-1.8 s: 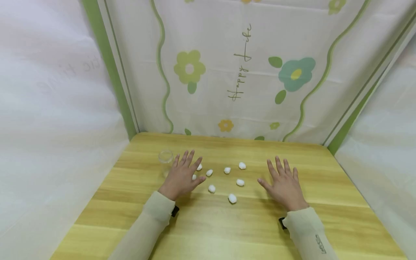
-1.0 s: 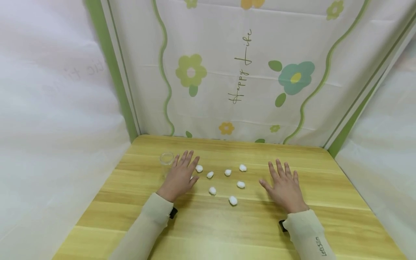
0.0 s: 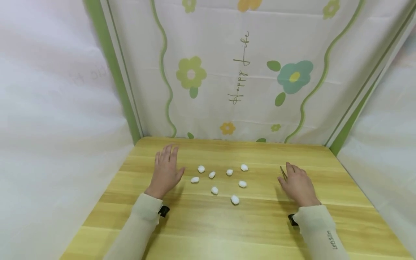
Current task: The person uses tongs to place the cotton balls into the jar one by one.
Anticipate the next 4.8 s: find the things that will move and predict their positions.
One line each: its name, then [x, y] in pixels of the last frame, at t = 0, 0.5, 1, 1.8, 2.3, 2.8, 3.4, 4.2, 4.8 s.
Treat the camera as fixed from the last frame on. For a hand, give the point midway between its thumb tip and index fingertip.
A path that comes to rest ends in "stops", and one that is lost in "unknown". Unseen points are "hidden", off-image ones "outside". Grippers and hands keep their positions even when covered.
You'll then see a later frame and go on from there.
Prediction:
clear jar: [169, 164] [169, 164] [172, 167] [175, 167] [178, 169] [182, 167] stops
metal tongs: [284, 174] [284, 174] [284, 174] [284, 174] [285, 176] [283, 180] [278, 174] [275, 171] [273, 167]
left hand: [180, 158] [172, 158] [169, 161] [176, 166] [178, 169] stops
right hand: [285, 172] [285, 175] [286, 175] [285, 175] [284, 177] [283, 175] [277, 165] [275, 164] [277, 161]

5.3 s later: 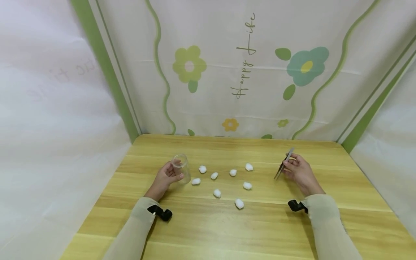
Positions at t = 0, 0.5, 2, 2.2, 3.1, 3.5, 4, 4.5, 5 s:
metal tongs: [283, 164] [284, 160] [267, 156] [266, 156] [261, 158] [261, 158] [255, 156] stops
white cotton ball: [249, 167] [249, 167] [249, 167] [249, 167] [244, 170] [242, 171] stops
right hand: [287, 158] [289, 156] [270, 153] [270, 153] [263, 155] [264, 154] [257, 154] stops

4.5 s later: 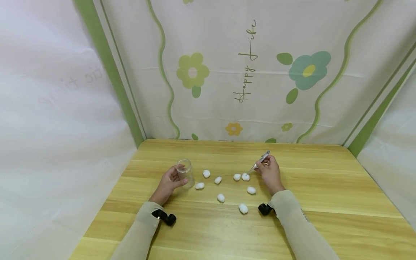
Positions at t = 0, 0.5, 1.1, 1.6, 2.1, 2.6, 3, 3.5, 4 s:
metal tongs: [259, 162] [260, 162] [262, 161] [264, 158] [260, 154] [258, 151] [256, 148] [252, 146] [245, 144]
white cotton ball: [246, 177] [247, 177] [248, 174] [248, 171] [245, 167] [243, 164] [240, 162] [235, 159] [228, 158]
right hand: [261, 159] [263, 159] [265, 157] [266, 155] [263, 151] [261, 147] [259, 145] [254, 142] [246, 141]

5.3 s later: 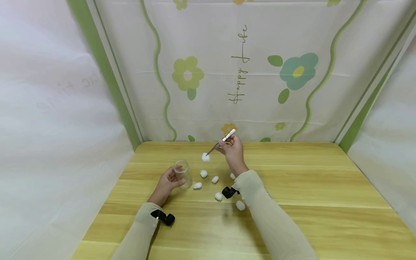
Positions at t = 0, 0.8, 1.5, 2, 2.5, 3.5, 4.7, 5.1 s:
metal tongs: [221, 142] [211, 144] [203, 145] [199, 148] [198, 149] [199, 148] [208, 150] [214, 152]
white cotton ball: [205, 157] [196, 159] [187, 161] [183, 163] [182, 164] [184, 180] stops
right hand: [222, 138] [212, 140] [203, 142] [199, 144] [199, 146] [199, 146] [209, 147] [216, 148]

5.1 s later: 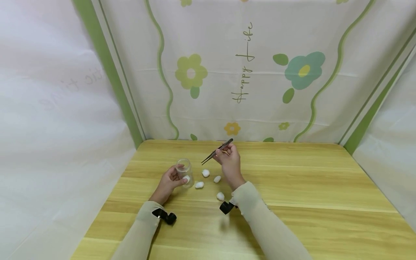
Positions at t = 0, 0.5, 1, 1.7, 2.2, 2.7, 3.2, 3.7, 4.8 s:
metal tongs: [217, 152] [224, 152] [230, 155] [240, 157] [244, 160] [249, 162] [255, 166] [259, 168] [261, 173]
right hand: [219, 148] [225, 149] [232, 152] [241, 154] [246, 156] [251, 157] [257, 161] [262, 163] [264, 169]

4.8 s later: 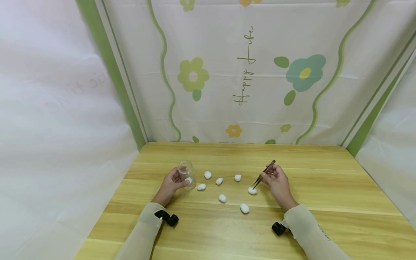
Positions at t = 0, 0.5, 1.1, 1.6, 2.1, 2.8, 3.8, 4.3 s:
metal tongs: [263, 175] [263, 176] [263, 175] [264, 175] [264, 173] [263, 168] [255, 160] [251, 160]
white cotton ball: [252, 191] [252, 191] [252, 191] [252, 191] [252, 188] [250, 183] [242, 175] [237, 175]
right hand: [266, 170] [264, 171] [266, 172] [267, 171] [267, 168] [265, 164] [257, 157] [253, 156]

